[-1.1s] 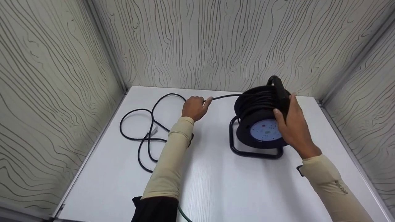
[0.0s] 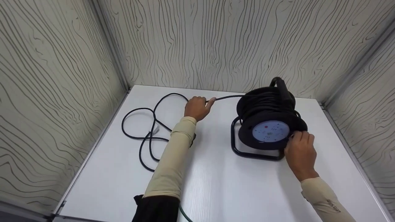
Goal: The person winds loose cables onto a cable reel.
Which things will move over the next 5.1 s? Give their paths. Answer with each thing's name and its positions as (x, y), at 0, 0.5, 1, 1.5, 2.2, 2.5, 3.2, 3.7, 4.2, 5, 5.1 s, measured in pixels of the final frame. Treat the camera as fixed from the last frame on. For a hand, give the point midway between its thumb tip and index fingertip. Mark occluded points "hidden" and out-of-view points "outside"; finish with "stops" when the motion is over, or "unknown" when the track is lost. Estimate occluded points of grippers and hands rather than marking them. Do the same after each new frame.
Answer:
black cable with white plug: (154, 120) (155, 119) (155, 119) (155, 119) (159, 121) (160, 137) (160, 138) (160, 138) (160, 138) (154, 138) (154, 138)
left hand: (215, 108) (218, 110) (226, 113) (226, 112) (236, 112) (237, 109) (237, 110) (243, 109) (238, 111) (222, 111) (222, 111)
right hand: (299, 141) (296, 150) (279, 155) (267, 154) (251, 150) (245, 145) (247, 133) (261, 126) (273, 124) (294, 129) (297, 131)

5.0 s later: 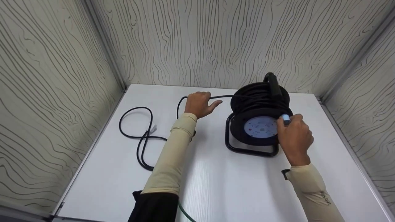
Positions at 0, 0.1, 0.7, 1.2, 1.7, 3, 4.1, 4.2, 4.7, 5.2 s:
left hand: (219, 108) (219, 108) (222, 106) (221, 105) (224, 105) (237, 105) (237, 101) (237, 101) (235, 102) (233, 101)
right hand: (291, 125) (294, 127) (299, 137) (286, 150) (276, 152) (238, 149) (230, 140) (230, 140) (231, 133) (240, 124)

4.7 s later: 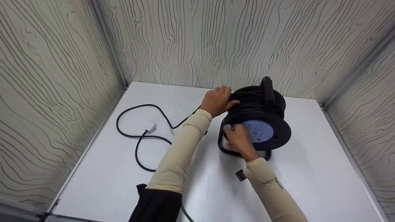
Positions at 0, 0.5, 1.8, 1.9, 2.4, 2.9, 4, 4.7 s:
black cable with white plug: (147, 136) (144, 136) (131, 128) (132, 128) (140, 133) (144, 137) (151, 135) (147, 144)
left hand: (237, 105) (235, 104) (208, 104) (210, 104) (217, 102) (219, 102) (211, 105) (205, 104)
right hand: (232, 136) (242, 128) (276, 131) (280, 133) (287, 145) (284, 154) (254, 160) (239, 153)

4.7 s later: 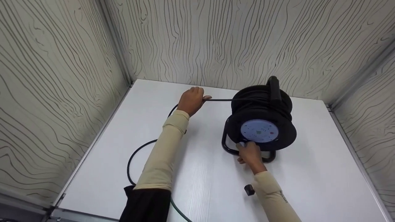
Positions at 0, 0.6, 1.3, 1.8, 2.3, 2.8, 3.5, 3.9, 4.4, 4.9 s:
black cable with white plug: (151, 142) (147, 141) (146, 168) (150, 165) (154, 156) (161, 145) (173, 121) (177, 116) (192, 141) (195, 137)
left hand: (210, 103) (210, 104) (223, 105) (228, 107) (229, 107) (225, 107) (217, 106) (212, 106) (214, 105) (215, 105)
right hand: (243, 152) (233, 137) (256, 126) (272, 128) (286, 136) (291, 150) (267, 160) (252, 156) (247, 155) (239, 150)

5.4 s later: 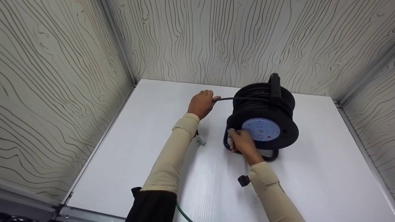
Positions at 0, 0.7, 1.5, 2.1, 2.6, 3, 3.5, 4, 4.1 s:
black cable reel with blue socket face: (262, 118) (262, 118) (262, 119) (262, 119) (261, 119) (262, 118) (259, 118) (267, 120) (274, 120)
black cable with white plug: (218, 99) (225, 100) (233, 104) (232, 104) (228, 108) (228, 114) hidden hidden hidden
left hand: (219, 104) (227, 106) (235, 109) (237, 112) (238, 116) (241, 109) (247, 115) (258, 116) (264, 116)
right hand: (233, 140) (249, 126) (275, 128) (280, 129) (281, 128) (289, 120) (275, 90) (289, 92) (297, 92)

